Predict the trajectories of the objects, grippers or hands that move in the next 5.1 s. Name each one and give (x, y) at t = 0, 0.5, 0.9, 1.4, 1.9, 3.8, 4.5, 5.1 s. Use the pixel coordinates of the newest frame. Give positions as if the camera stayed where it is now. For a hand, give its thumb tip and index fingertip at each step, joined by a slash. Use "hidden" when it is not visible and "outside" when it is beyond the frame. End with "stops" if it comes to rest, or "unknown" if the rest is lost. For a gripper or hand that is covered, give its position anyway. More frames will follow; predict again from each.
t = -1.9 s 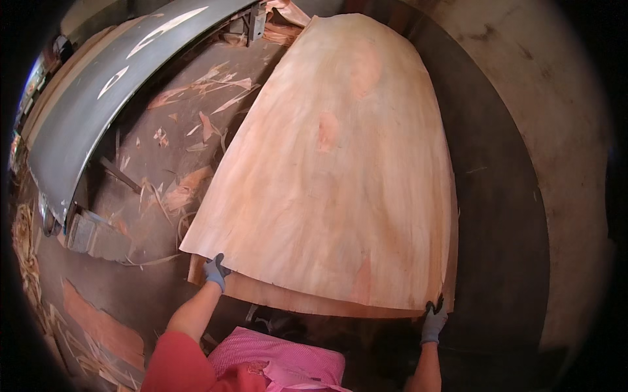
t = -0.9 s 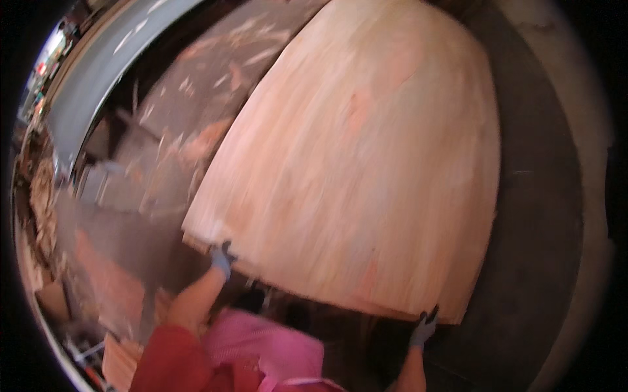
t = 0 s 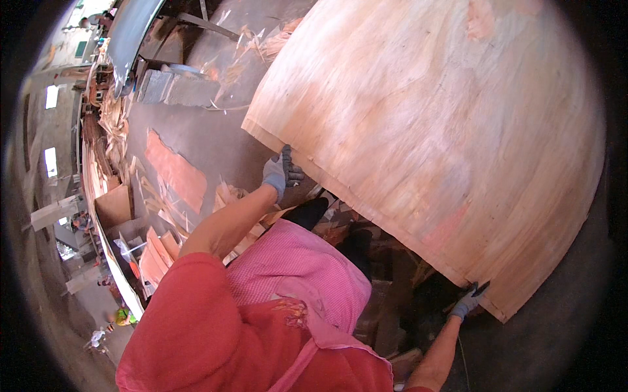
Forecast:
large wood veneer sheet with pink patches: (437, 118) (434, 125) (430, 127) (439, 162) (450, 176) (476, 59) (471, 99) (467, 107)
long bamboo stick: hidden hidden hidden hidden hidden (496, 49) (454, 96) (461, 99)
small black knife: (481, 289) (468, 297) (471, 293) (466, 288) (467, 288) (454, 186) (389, 221) (384, 212)
left hand: (289, 145)/(291, 157) (300, 155)/(301, 163) (303, 153)/(304, 160) (287, 147)/(292, 156) (293, 140)/(305, 147) (306, 157)/(309, 162) (293, 154)/(302, 161) (287, 152)/(296, 161)
right hand: (479, 283)/(491, 282) (465, 291)/(478, 290) (469, 286)/(481, 284) (460, 285)/(474, 283) (462, 287)/(475, 285) (445, 176)/(439, 176) (382, 213)/(391, 207) (378, 211)/(390, 204)

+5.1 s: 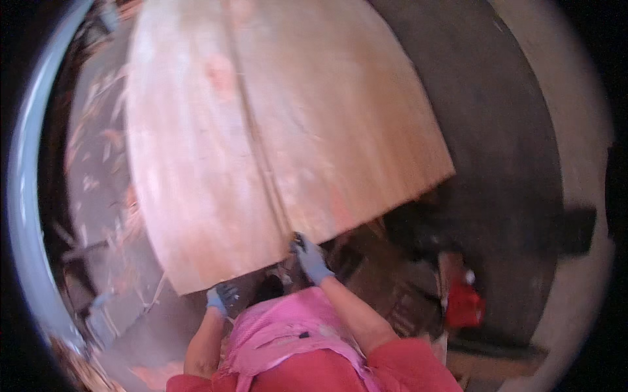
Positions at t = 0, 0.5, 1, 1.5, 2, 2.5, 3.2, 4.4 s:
large wood veneer sheet with pink patches: (270, 122) (270, 122) (270, 122) (240, 152) (222, 102) (255, 89) (275, 143) (273, 114)
long bamboo stick: (255, 137) (252, 137) (250, 129) (250, 134) (234, 128) (229, 204) (238, 311) (242, 298)
small black knife: (298, 241) (300, 235) (307, 233) (306, 238) (310, 248) hidden hidden hidden
left hand: (217, 283)/(228, 282) (221, 298)/(227, 298) (185, 292)/(175, 295) (182, 295)/(177, 298) (205, 285)/(202, 285) (281, 250)/(280, 245) (203, 232)/(197, 230) (206, 238)/(196, 237)
right hand: (295, 245)/(295, 233) (296, 229)/(297, 224) (301, 231)/(303, 222) (302, 233)/(301, 226) (302, 244)/(296, 245) (283, 278)/(282, 264) (247, 297)/(243, 284) (362, 224)/(363, 221)

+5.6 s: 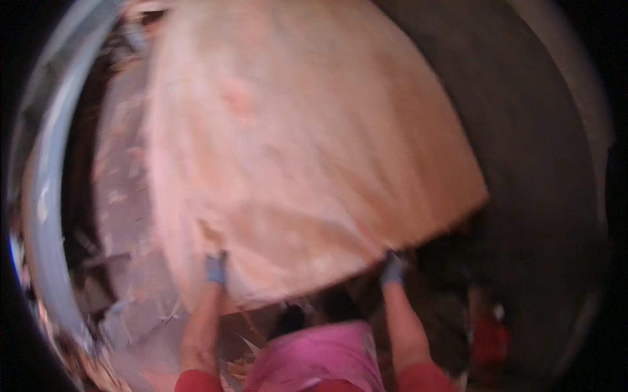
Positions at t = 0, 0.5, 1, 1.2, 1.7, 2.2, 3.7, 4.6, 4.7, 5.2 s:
large wood veneer sheet with pink patches: (294, 137) (312, 160) (308, 198) (308, 198) (300, 170) (260, 156) (252, 176) (242, 121) stops
long bamboo stick: (249, 321) (249, 321) (249, 321) (249, 321) (249, 321) (249, 321) (212, 119) (94, 214) (64, 239) (60, 313)
small black knife: hidden (392, 255) (402, 270) (374, 274) (292, 278) hidden (342, 202) (229, 263) (189, 278) (134, 338)
left hand: (226, 246)/(220, 247) (218, 256)/(210, 247) (208, 279)/(214, 283) (222, 312)/(220, 311) (278, 310)/(263, 295) (207, 308)/(210, 308) (234, 299)/(239, 295) (243, 320)/(251, 312) (235, 343)/(243, 336) (164, 385)/(169, 377)
right hand: (392, 251)/(392, 249) (381, 252)/(383, 252) (388, 267)/(384, 267) (349, 292)/(348, 289) (289, 288)/(291, 278) (293, 309)/(288, 298) (325, 199)/(325, 198) (213, 266)/(219, 265) (179, 285)/(185, 282) (137, 346)/(141, 347)

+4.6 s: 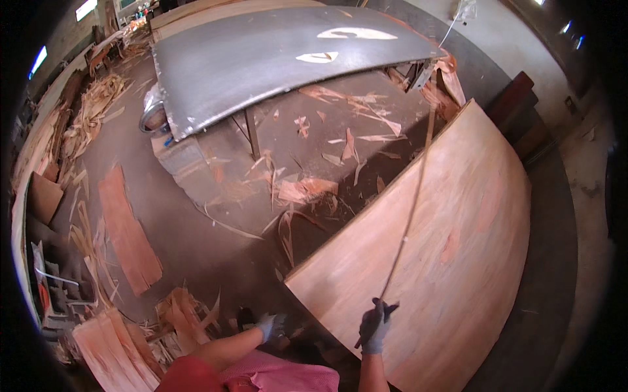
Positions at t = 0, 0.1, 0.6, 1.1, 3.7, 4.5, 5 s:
long bamboo stick: (415, 201) (390, 162) (247, 105) (259, 79) (139, 48) (137, 52) (142, 51)
small black knife: (390, 310) (373, 290) (243, 226) (253, 135) (140, 65) (111, 63) (111, 60)
left hand: (277, 311)/(284, 314) (245, 311)/(254, 314) (191, 269)/(204, 273) (180, 253)/(182, 253) unknown
right hand: (382, 300)/(376, 300) (360, 282)/(355, 282) (231, 229)/(228, 231) (239, 135)/(235, 141) (136, 64)/(134, 71) (107, 60)/(106, 65) (107, 56)/(106, 62)

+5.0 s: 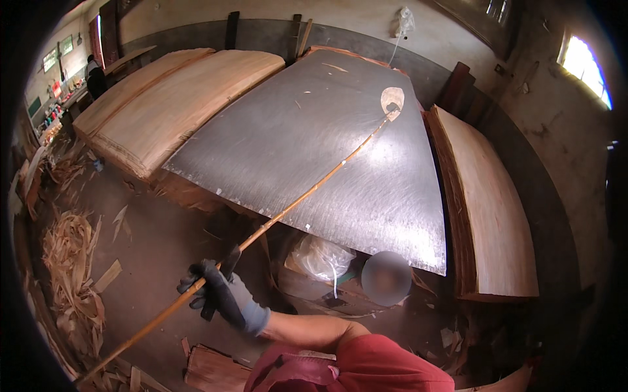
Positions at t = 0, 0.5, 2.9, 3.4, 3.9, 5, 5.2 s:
long bamboo stick: (285, 212) (295, 199) (261, 201) (284, 196) (278, 208) (195, 139) (187, 137)
small black knife: (230, 262) (281, 214) (245, 217) (299, 191) (265, 222) (181, 221) (169, 216)
oval veneer scrap with a hole: (392, 103) (392, 103) (392, 103) (410, 122) hidden hidden hidden
right hand: (210, 259)/(194, 268) (263, 212)/(250, 220) (227, 222)/(219, 226) (282, 186)/(272, 189) (250, 226)/(238, 228) (173, 230)/(172, 229) (161, 225)/(160, 226)

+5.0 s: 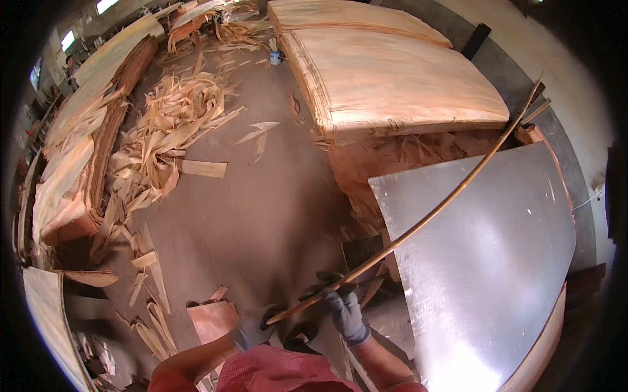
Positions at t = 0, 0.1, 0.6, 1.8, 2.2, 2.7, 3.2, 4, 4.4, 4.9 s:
long bamboo stick: (442, 206) (431, 186) (400, 85) (370, 96) (359, 94) (363, 90) (367, 80) (370, 77) (369, 74) (308, 92)
small black knife: (345, 290) (335, 268) hidden (300, 118) (292, 113) (298, 105) (293, 95) (293, 91) (299, 89) (298, 94)
large pale wood veneer sheet: (397, 78) (397, 78) (397, 78) (397, 78) (397, 78) (354, 81) (357, 84) (360, 76) (361, 73) (378, 95)
left hand: (278, 323)/(281, 310) (268, 306)/(272, 294) (262, 187)/(266, 183) (336, 92)/(335, 94) (335, 120)/(334, 123) (346, 108)/(349, 112) (330, 110)/(330, 118) (332, 96)/(344, 98) (337, 84)/(346, 89) (318, 56)/(319, 57)
right hand: (329, 296)/(326, 283) (318, 273)/(313, 262) (264, 160)/(266, 147) (298, 116)/(306, 115) (291, 110)/(296, 115) (296, 102)/(301, 107) (290, 94)/(298, 97) (292, 90)/(297, 93) (297, 87)/(303, 91) (300, 90)/(299, 92)

